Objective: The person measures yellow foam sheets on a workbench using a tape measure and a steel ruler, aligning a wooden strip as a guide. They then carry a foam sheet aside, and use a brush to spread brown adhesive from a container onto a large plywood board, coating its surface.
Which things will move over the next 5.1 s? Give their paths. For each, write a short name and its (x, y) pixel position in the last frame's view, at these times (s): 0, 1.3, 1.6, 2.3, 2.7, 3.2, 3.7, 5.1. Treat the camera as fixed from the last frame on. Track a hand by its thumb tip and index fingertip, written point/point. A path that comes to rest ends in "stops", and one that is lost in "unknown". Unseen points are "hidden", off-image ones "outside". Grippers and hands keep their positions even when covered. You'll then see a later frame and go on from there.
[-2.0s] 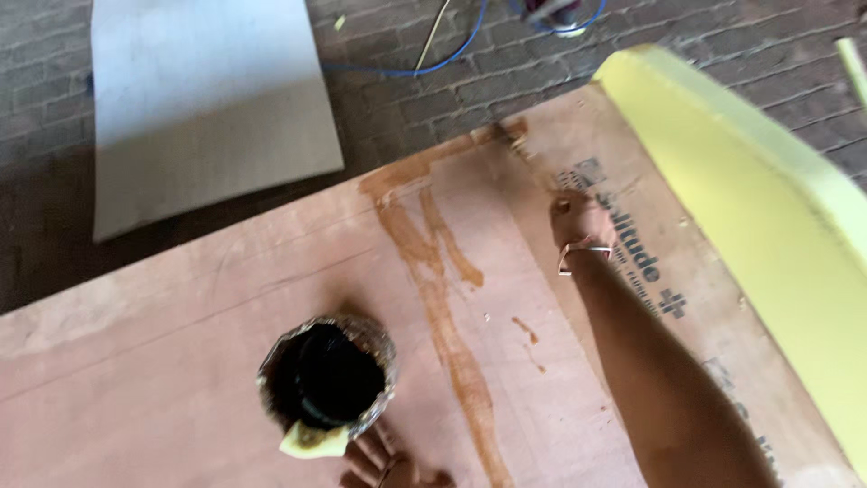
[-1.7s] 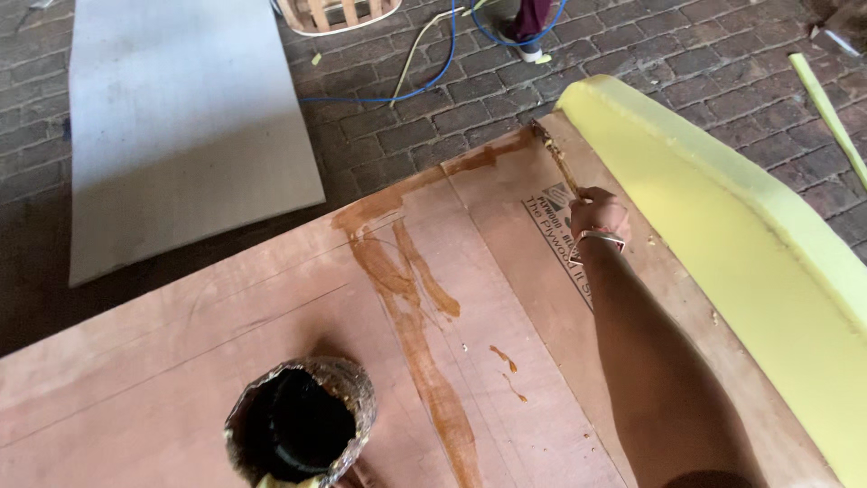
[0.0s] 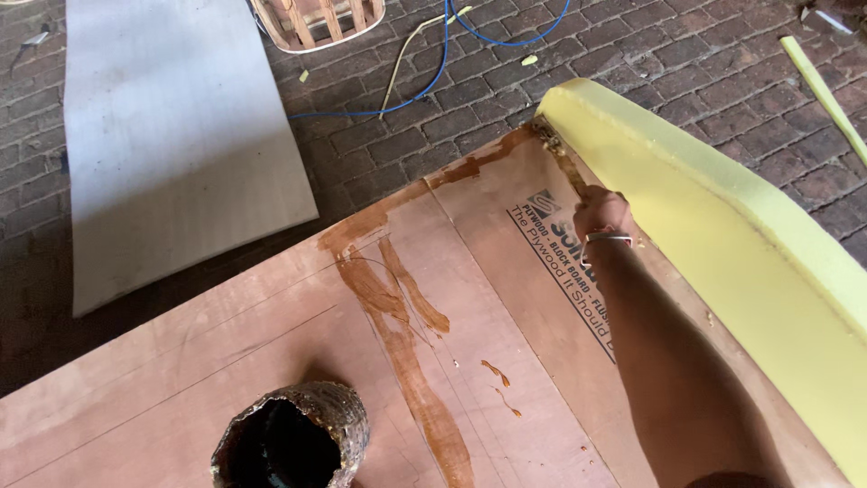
crusty round adhesive can with foam grip: (290, 442) (295, 414) (371, 461) outside outside outside outside (539, 401)
wooden stick glue brush: (568, 168) outside outside outside outside outside outside outside
right hand: (582, 202)/(583, 187) outside outside outside outside outside outside outside

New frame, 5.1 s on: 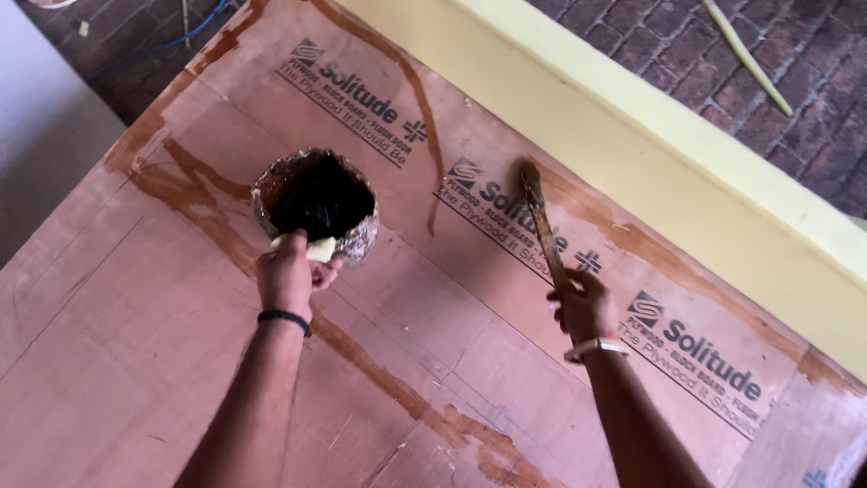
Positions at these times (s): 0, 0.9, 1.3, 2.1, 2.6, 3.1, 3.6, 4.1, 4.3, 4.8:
crusty round adhesive can with foam grip: (317, 206) (304, 209) (304, 209) (304, 209) (304, 209) (304, 209) (304, 209) (311, 219) (362, 268) (470, 352)
wooden stick glue brush: (545, 233) (535, 166) (448, 98) (324, 11) (511, 160) (524, 190) (575, 303) (549, 391) (567, 412) (525, 380)
left hand: (302, 234)/(320, 249) (493, 289)/(485, 273) (490, 293)/(477, 272) (479, 277)/(468, 263) (486, 297)/(476, 280) (469, 284)/(461, 270) (289, 275)/(315, 291) (274, 217)/(299, 259) (333, 262)/(343, 304) (458, 347)/(432, 369)
right hand: (563, 283)/(561, 277) (571, 227)/(572, 203) (482, 144)/(472, 123) (355, 51)/(339, 29) (545, 216)/(539, 201) (558, 257)/(553, 234) (588, 368)/(592, 350) (574, 469)/(570, 444) outside/(592, 459) (572, 412)/(567, 414)

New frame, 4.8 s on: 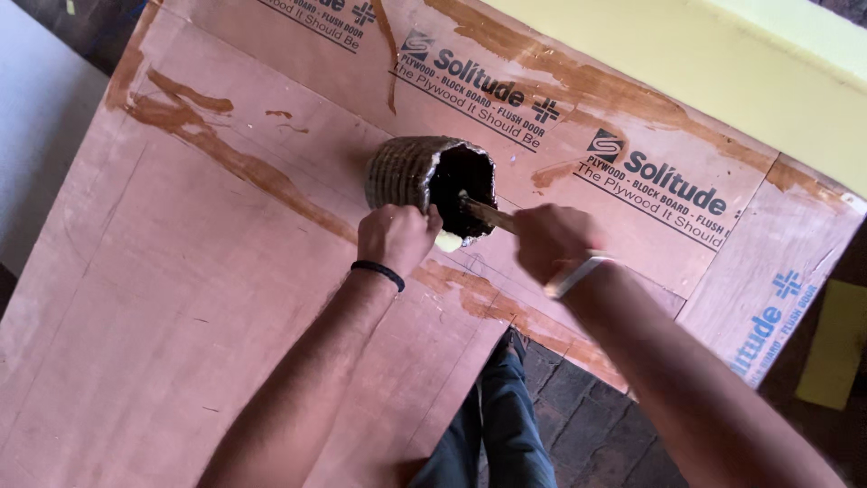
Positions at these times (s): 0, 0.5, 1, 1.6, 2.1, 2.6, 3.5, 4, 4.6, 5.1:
crusty round adhesive can with foam grip: (432, 188) (409, 183) (381, 179) (403, 211) (455, 255) (521, 287) (502, 281) (471, 301) (415, 330) (406, 341)
wooden stick glue brush: (496, 218) (560, 178) (470, 254) (543, 288) (625, 354) (618, 342) (618, 353) (575, 353) (537, 365) (542, 339)
left hand: (433, 203)/(416, 231) (385, 200)/(397, 241) (359, 200)/(379, 239) (378, 224)/(396, 264) (421, 253)/(431, 298) (478, 272)/(480, 313) (462, 286)/(475, 324) (434, 312)/(456, 350) (392, 339)/(424, 370) (388, 349)/(420, 380)
right hand: (541, 236)/(539, 243) (567, 232)/(564, 219) (512, 281)/(499, 259) (587, 341)/(580, 317) (601, 403)/(606, 380) (596, 414)/(603, 395) (615, 399)/(597, 375) (590, 417)/(578, 403) (579, 426)/(576, 416) (590, 399)/(589, 384)

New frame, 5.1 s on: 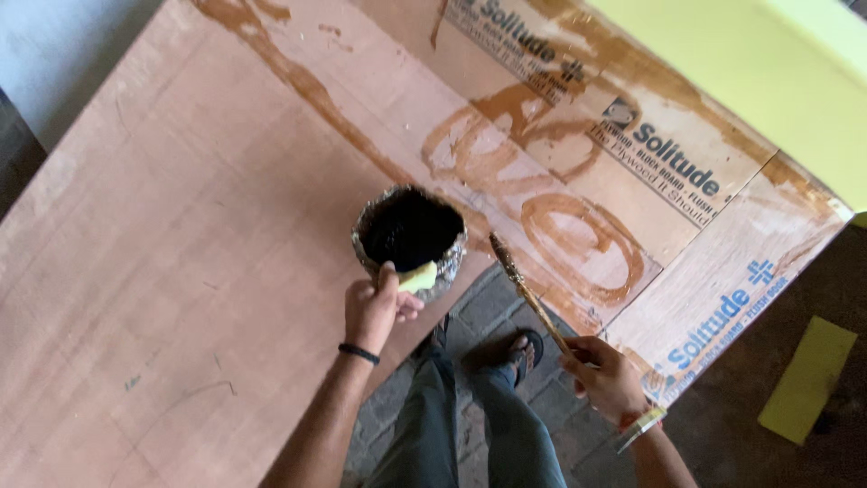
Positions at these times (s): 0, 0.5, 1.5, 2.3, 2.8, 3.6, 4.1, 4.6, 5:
crusty round adhesive can with foam grip: (409, 241) (439, 231) (520, 211) (543, 221) (544, 231) (585, 243) (579, 250) (564, 222) (529, 201)
wooden stick glue brush: (531, 298) (630, 289) (639, 295) (651, 308) (676, 327) (721, 336) (662, 301) (639, 321) (666, 261)
left hand: (389, 263)/(412, 300) (418, 249)/(439, 293) (492, 223)/(504, 271) (516, 231)/(522, 281) (521, 237)/(531, 285) (562, 255)/(548, 299) (578, 272)/(542, 293) (554, 237)/(533, 271) (510, 214)/(502, 256)
right hand: (565, 357)/(567, 347) (624, 336)/(621, 334) (627, 341)/(629, 341) (644, 346)/(632, 343) (655, 365)/(650, 356) (719, 417)/(717, 408) (709, 367)/(712, 348) (682, 397)/(672, 386) (662, 312)/(658, 308)

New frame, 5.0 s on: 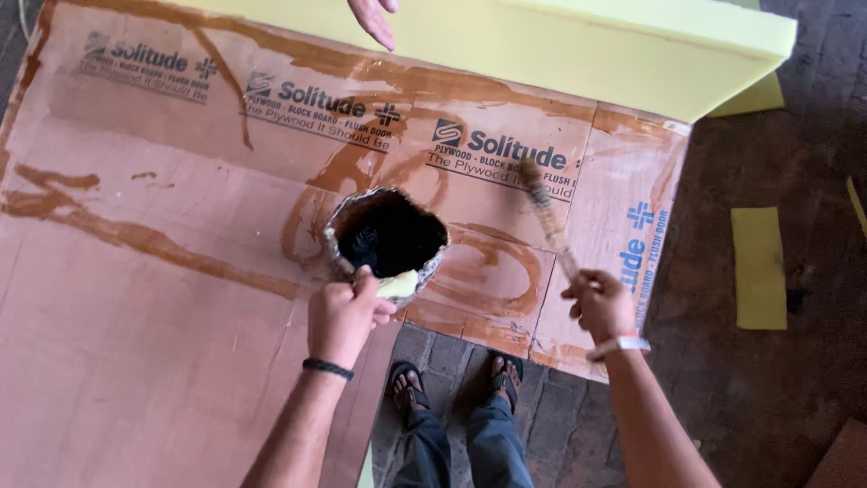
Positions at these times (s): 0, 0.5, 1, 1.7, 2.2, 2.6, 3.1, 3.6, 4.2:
crusty round adhesive can with foam grip: (386, 244) (385, 259) (394, 262) (421, 283) (444, 285) (449, 285) (422, 285) (366, 276) (178, 293)
wooden stick glue brush: (554, 230) (576, 239) (515, 236) (573, 328) (639, 245) (586, 408) (633, 256) (534, 289) (347, 272)
left hand: (371, 266)/(388, 307) (364, 277)/(384, 317) (374, 281)/(391, 320) (398, 300)/(410, 339) (421, 301)/(430, 343) (426, 300)/(438, 344) (398, 304)/(414, 346) (339, 299)/(363, 340) (171, 325)/(217, 344)
right hand: (573, 279)/(570, 275) (566, 288)/(564, 278) (536, 298)/(534, 287) (577, 387)/(583, 389) (620, 299)/(624, 295) (586, 468)/(583, 455) (629, 311)/(617, 310) (531, 349)/(519, 352) (396, 293)/(386, 281)

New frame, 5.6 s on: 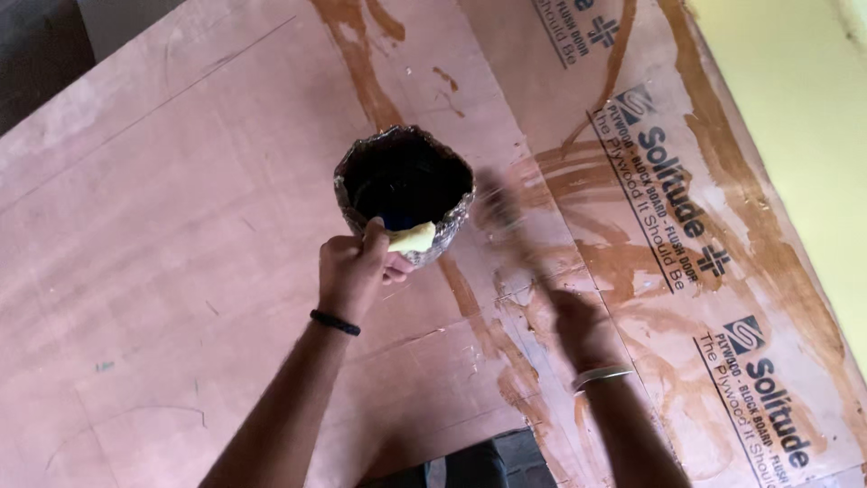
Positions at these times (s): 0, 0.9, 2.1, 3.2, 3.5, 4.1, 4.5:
crusty round adhesive can with foam grip: (405, 194) (401, 202) (392, 173) (320, 119) (306, 102) stops
wooden stick glue brush: (522, 244) (549, 259) (523, 181) (480, 112) (428, 76) outside outside
left hand: (384, 223)/(403, 259) (407, 230)/(390, 273) (366, 194)/(388, 234) (309, 149)/(340, 175) (297, 136)/(330, 158) (300, 136)/(347, 160) (302, 138)/(346, 161)
right hand: (566, 324)/(557, 308) (617, 316)/(625, 304) (566, 244)/(562, 239) (512, 154)/(512, 159) (463, 105)/(467, 112) (391, 13)/(399, 23) outside

